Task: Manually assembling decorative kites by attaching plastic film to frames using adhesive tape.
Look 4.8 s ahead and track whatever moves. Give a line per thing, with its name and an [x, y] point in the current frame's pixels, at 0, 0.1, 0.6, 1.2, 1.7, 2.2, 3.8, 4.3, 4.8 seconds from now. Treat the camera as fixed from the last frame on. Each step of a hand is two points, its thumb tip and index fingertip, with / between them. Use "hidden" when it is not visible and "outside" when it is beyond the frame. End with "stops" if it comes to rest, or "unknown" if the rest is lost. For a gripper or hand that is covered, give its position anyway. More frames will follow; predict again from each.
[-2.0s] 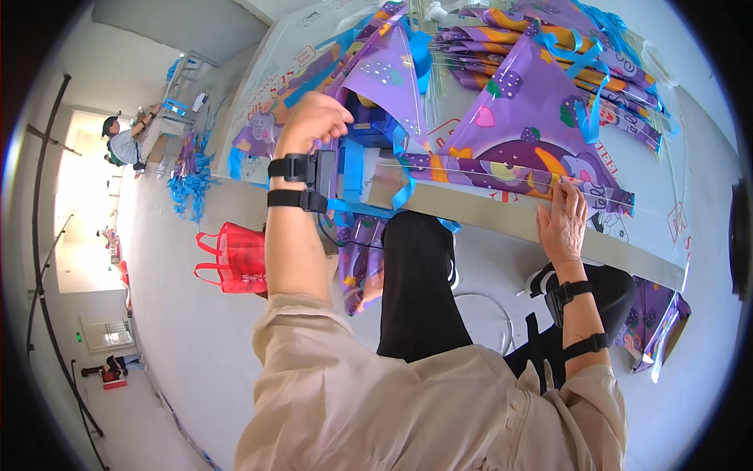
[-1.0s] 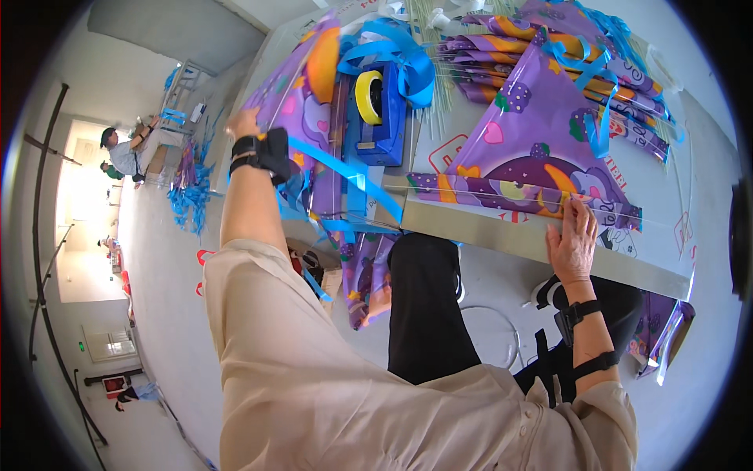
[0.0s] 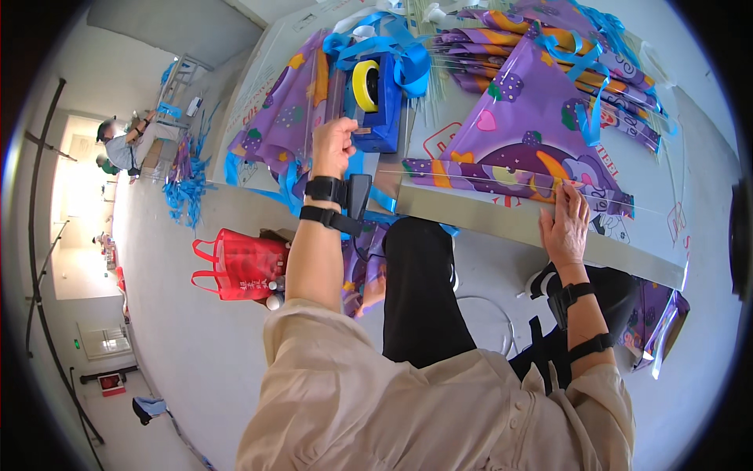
folded purple cartoon kite: [524, 141] [524, 141] [524, 141] [531, 149] [532, 148] [539, 156] outside [538, 18] [559, 10]
purple cartoon kite with blue tails: [286, 108] [286, 108] [286, 108] [286, 108] [286, 108] [286, 108] [286, 108] [280, 110] [211, 148]
piece of clear adhesive tape: [360, 128] [361, 134] [506, 171] [528, 181] hidden hidden hidden hidden hidden
left hand: [353, 119]/[347, 125] [357, 130]/[352, 137] [498, 172]/[497, 172] [529, 179]/[527, 180] [520, 178]/[512, 170] [519, 186]/[519, 182] [320, 162]/[319, 160] [282, 148]/[279, 146] [141, 291]/[138, 288]

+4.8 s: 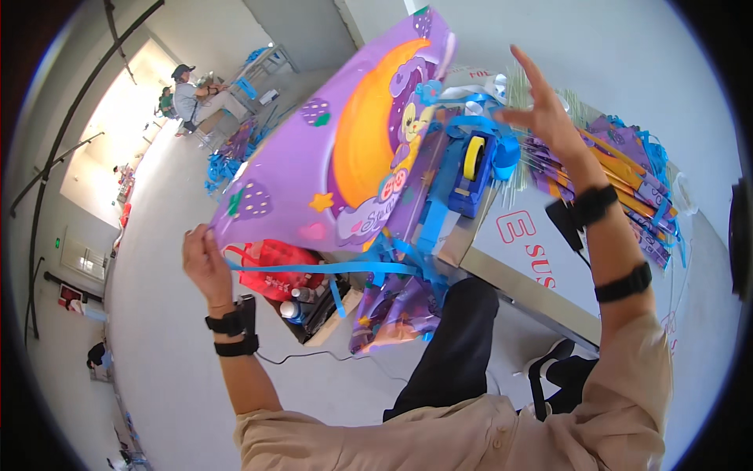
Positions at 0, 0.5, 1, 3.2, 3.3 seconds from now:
purple cartoon kite with blue tails: [353, 147] [263, 202] [302, 275] [384, 211] [353, 215]
left hand: [208, 232]/[206, 227] [125, 295]/[125, 290] [162, 308]/[162, 305] [330, 290]/[321, 274] [384, 323]/[378, 303]
right hand: [494, 113]/[509, 53] [335, 50]/[331, 42] [394, 151]/[396, 140] [571, 93]/[571, 131] [502, 72]/[507, 80]

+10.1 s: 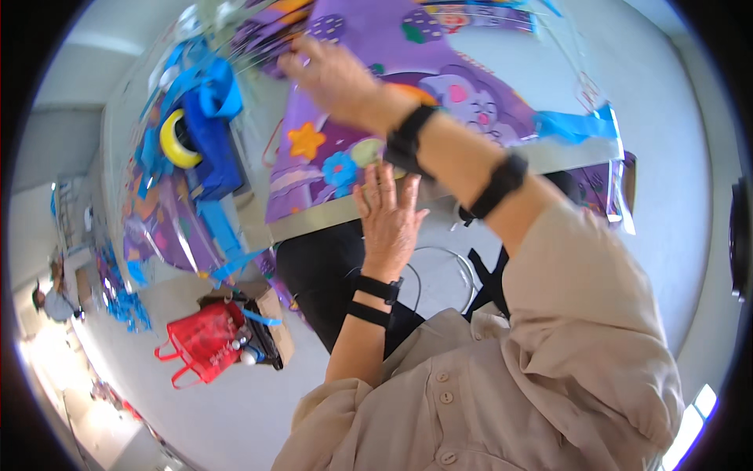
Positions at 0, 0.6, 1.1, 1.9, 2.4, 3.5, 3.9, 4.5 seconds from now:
purple cartoon kite with blue tails: [382, 124] [413, 98] [409, 96] [417, 95] [430, 94] [416, 91] [417, 91] [421, 87]
left hand: [419, 213]/[412, 171] [412, 208]/[413, 163] [409, 204]/[414, 161] [546, 117]/[553, 98] [571, 146]/[579, 130] [182, 159]/[183, 160] [512, 131]/[522, 101] [507, 121]/[495, 81]
right hand: [304, 80]/[294, 63] [501, 161]/[515, 120] [471, 187]/[473, 143] [485, 166]/[501, 124] [493, 160]/[500, 127] [485, 170]/[494, 135] [480, 172]/[489, 139] [482, 171]/[496, 133]

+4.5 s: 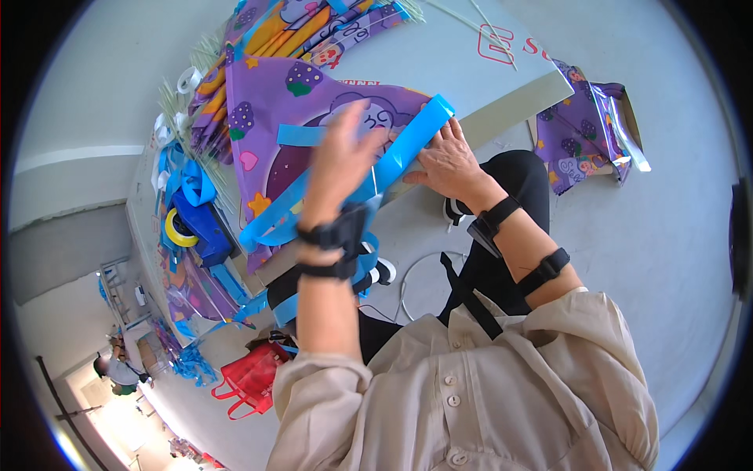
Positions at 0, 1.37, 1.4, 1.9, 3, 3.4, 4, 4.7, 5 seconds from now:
purple cartoon kite with blue tails: [308, 139] [308, 141] [310, 141] [309, 143] [310, 146] [299, 154] [297, 157] [307, 141] [304, 145]
left hand: [381, 132]/[361, 100] [355, 164]/[348, 165] [355, 165]/[347, 166] [359, 166]/[346, 168] [309, 208]/[297, 209] [332, 262]/[319, 259] [287, 220]/[286, 196] [314, 203]/[313, 186] [313, 203]/[310, 188]
right hand: [409, 178]/[410, 138] [411, 175]/[421, 125] [411, 174]/[422, 125] [406, 139]/[405, 107] [316, 201]/[311, 197] [286, 214]/[316, 213] [321, 211]/[322, 204] [324, 195]/[318, 189] [360, 166]/[357, 160]

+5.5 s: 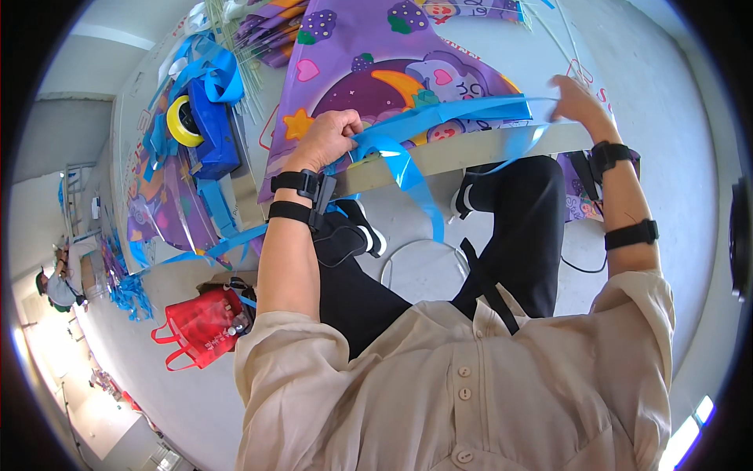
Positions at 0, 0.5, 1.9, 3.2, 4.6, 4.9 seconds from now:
purple cartoon kite with blue tails: [371, 80] [371, 81] [370, 84] [394, 81] [383, 86] [380, 88]
left hand: [355, 144]/[357, 134] [352, 144]/[355, 134] [348, 148]/[350, 137] [432, 127]/[444, 110] [511, 139]/[504, 114] [454, 87]/[453, 89]
right hand: [536, 109]/[534, 96] [362, 154]/[381, 132] [468, 133]/[453, 108] [508, 107]/[514, 93] [510, 104]/[505, 105] [507, 104]/[507, 105]

